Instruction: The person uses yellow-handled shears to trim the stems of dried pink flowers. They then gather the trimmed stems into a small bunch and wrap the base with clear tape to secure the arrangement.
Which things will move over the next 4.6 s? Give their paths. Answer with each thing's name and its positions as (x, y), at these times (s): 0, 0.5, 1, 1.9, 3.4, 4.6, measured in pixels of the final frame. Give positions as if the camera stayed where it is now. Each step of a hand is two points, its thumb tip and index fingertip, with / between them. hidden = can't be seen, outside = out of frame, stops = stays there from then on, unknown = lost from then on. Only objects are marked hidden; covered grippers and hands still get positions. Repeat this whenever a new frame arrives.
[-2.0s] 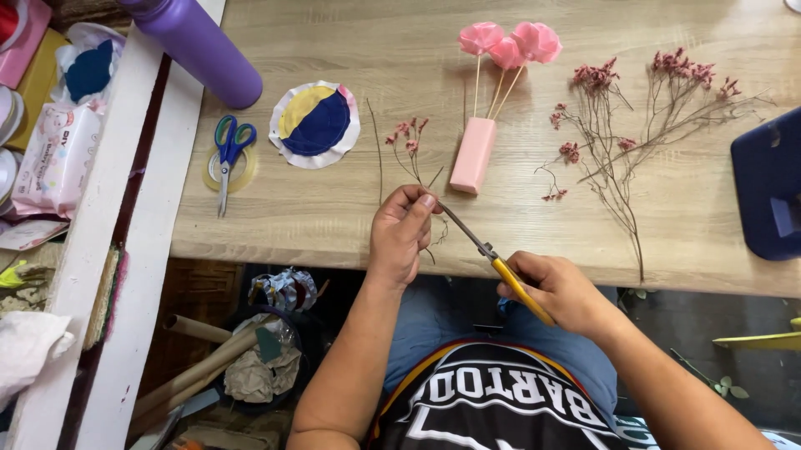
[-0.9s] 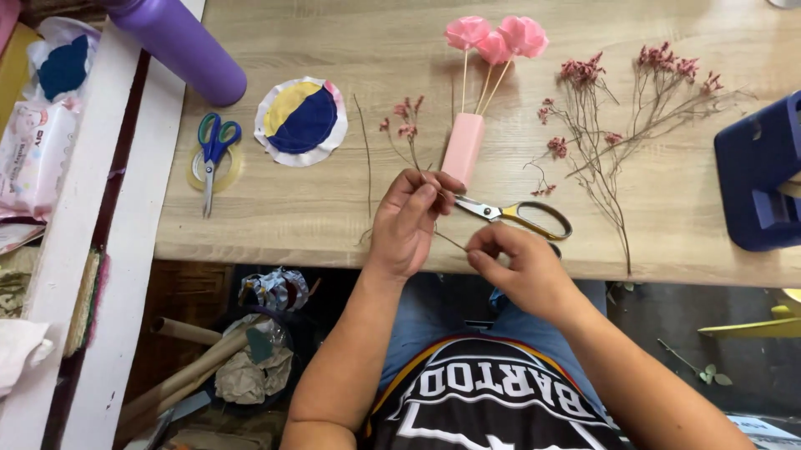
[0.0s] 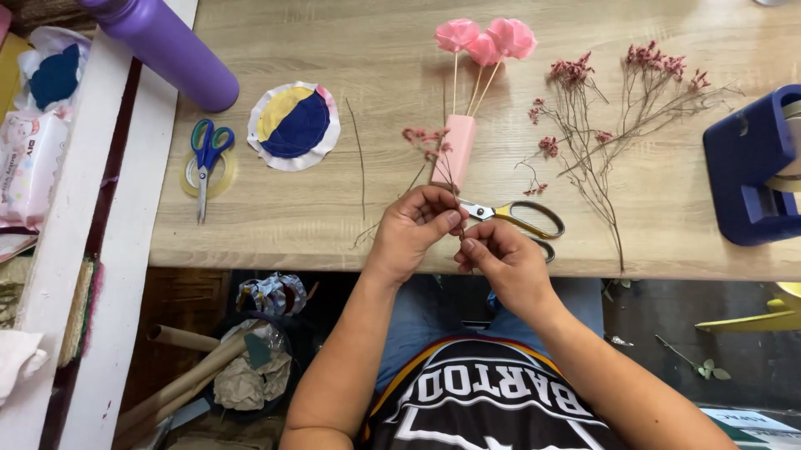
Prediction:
small bunch of dried pink flowers: (434, 160) (470, 178) (488, 171) (456, 175) (544, 113) (519, 123)
small dried pink flower sprig: (533, 183) (533, 183) (533, 183) hidden (705, 50) hidden
left hand: (460, 215)/(455, 200) (466, 230)/(460, 212) (463, 223)/(464, 217) (440, 227)/(438, 222) (545, 153)/(543, 152) (508, 172)/(505, 167)
right hand: (465, 242)/(462, 237) (469, 222)/(472, 214) (471, 216)/(475, 213) (522, 168)/(519, 162) (717, 88)/(728, 85) (519, 169)/(521, 163)

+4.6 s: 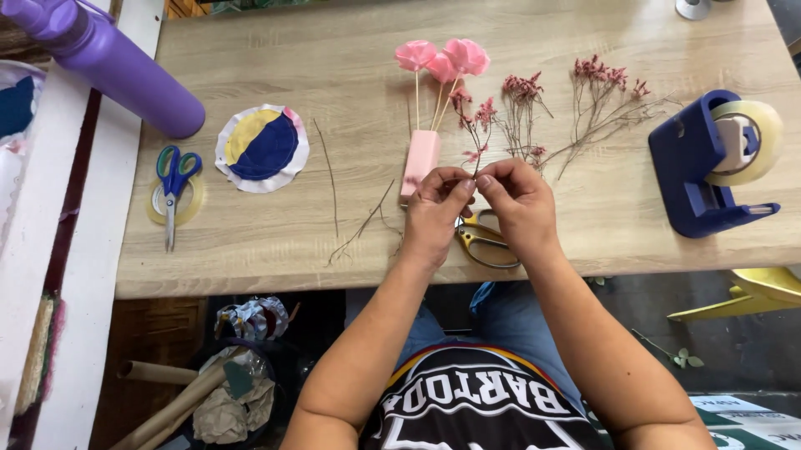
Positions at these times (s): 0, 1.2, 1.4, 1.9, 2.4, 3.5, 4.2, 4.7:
small bunch of dried pink flowers: (477, 135) (478, 144) (481, 145) (491, 149) (490, 148) (476, 145) (479, 147) (509, 162)
left hand: (471, 182)/(468, 177) (466, 194)/(465, 186) (464, 195)/(464, 186) (469, 200)/(469, 190) stops
right hand: (480, 178)/(482, 173) (476, 193)/(476, 191) (477, 192)/(476, 191) (480, 194)/(475, 201) (475, 195)/(472, 202) (480, 184)/(482, 187) stops

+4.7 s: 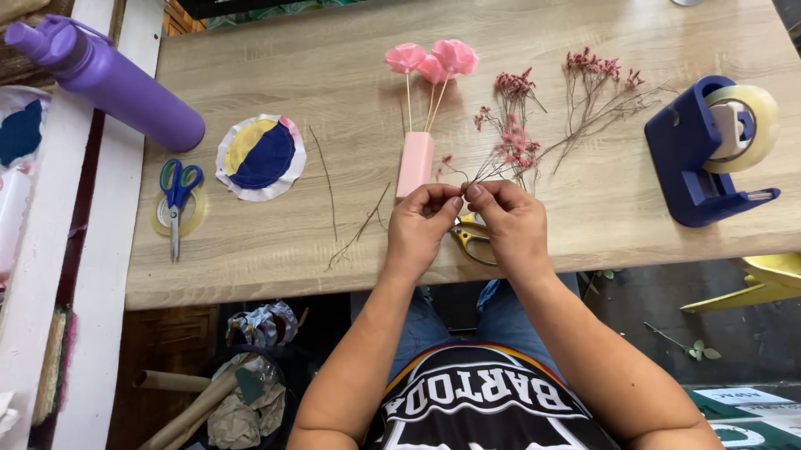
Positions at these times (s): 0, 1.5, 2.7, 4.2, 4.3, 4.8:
small bunch of dried pink flowers: (498, 160) (501, 166) (473, 174) (436, 166) (429, 168) (407, 185)
left hand: (462, 199)/(458, 190) (459, 206)/(457, 201) (460, 208)/(461, 203) (424, 198)/(421, 193) (415, 201)/(409, 193) (394, 209)/(391, 201)
right hand: (467, 185)/(468, 188) (463, 203)/(474, 196) (463, 208)/(475, 201) (570, 193)/(571, 184) (727, 156)/(713, 164) (772, 168)/(758, 182)

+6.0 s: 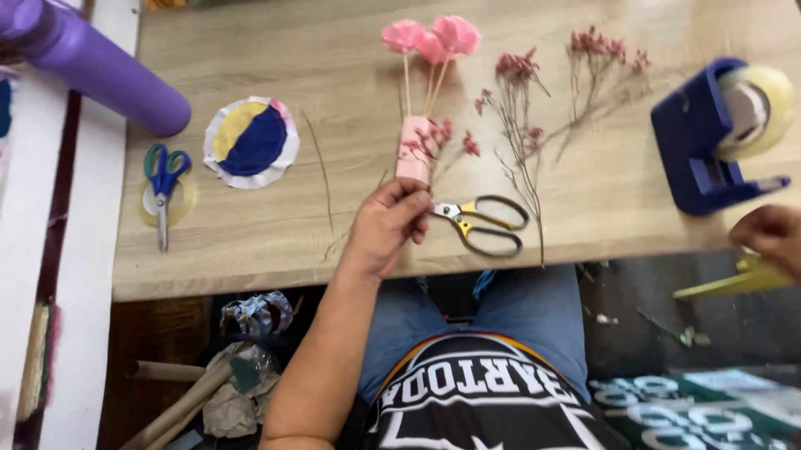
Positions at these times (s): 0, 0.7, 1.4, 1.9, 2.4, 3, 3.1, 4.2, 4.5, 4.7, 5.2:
small bunch of dried pink flowers: (437, 150) (489, 165) (508, 180) (513, 199) (518, 190) (516, 199) (509, 197) (510, 198) (532, 189) (532, 198) (527, 210)
left hand: (426, 199)/(424, 192) (454, 207)/(456, 202) (455, 216)/(455, 209) (452, 217)/(449, 210) (448, 216)/(447, 207) (453, 219)/(450, 208) (453, 222)/(454, 213) (464, 248)/(462, 235) (467, 231)/(463, 218) (464, 241)/(464, 240) (462, 229)/(462, 212)
right hand: (731, 234)/(731, 233) (458, 214)/(470, 217) (460, 215)/(462, 203) (461, 212)/(467, 200) (463, 207)/(469, 197) (461, 213)/(470, 201) (457, 218)/(467, 203) (464, 250)/(471, 237) (466, 232)/(472, 217) (467, 236)/(467, 223) (461, 232)/(467, 222)

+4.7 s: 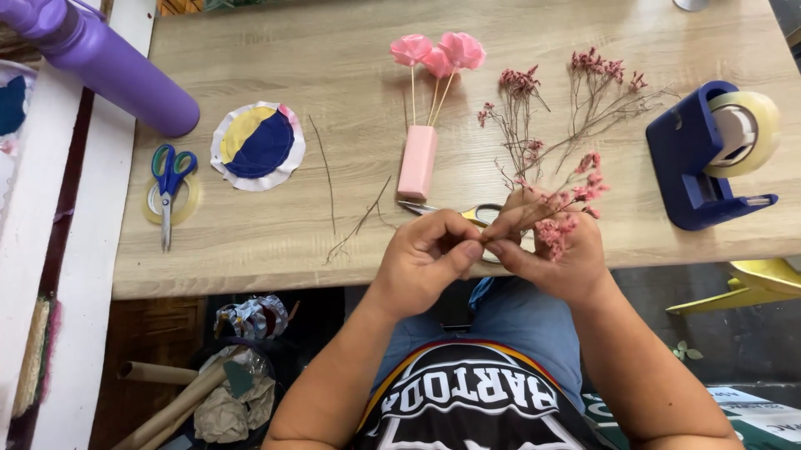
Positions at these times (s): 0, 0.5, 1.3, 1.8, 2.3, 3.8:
small bunch of dried pink flowers: (551, 209) (544, 220) (487, 200) (506, 178) (516, 173) (501, 182)
left hand: (482, 247)/(482, 246) (479, 236)/(480, 219) (475, 258)/(482, 249) (473, 225)/(473, 225) (479, 227)/(479, 224) (484, 227)/(482, 220)
right hand: (484, 242)/(486, 229) (478, 238)/(484, 229) (481, 246)/(490, 239) (476, 223)/(484, 220) (479, 224)/(489, 222) (488, 220)/(496, 217)

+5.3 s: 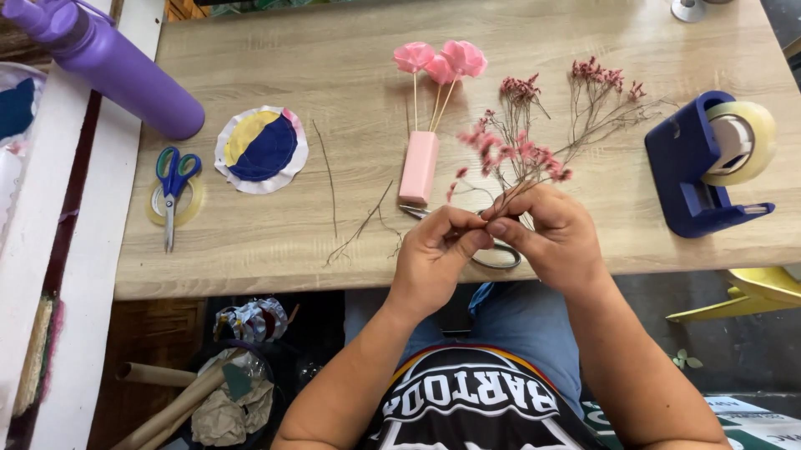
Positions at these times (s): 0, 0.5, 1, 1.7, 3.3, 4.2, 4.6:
small bunch of dried pink flowers: (508, 169) (495, 194) (545, 217) (487, 173) (469, 176) (459, 150) (485, 153)
left hand: (484, 232)/(483, 228) (488, 240)/(493, 245) (488, 241)/(493, 250) (475, 247)/(483, 246) (433, 219)/(431, 217) (424, 204)/(431, 194) (442, 215)/(448, 205)
right hand: (489, 225)/(499, 221) (488, 234)/(500, 228) (480, 231)/(487, 228) (471, 249)/(487, 237) (774, 186)/(774, 191) (664, 252)/(668, 243) (465, 210)/(469, 207)

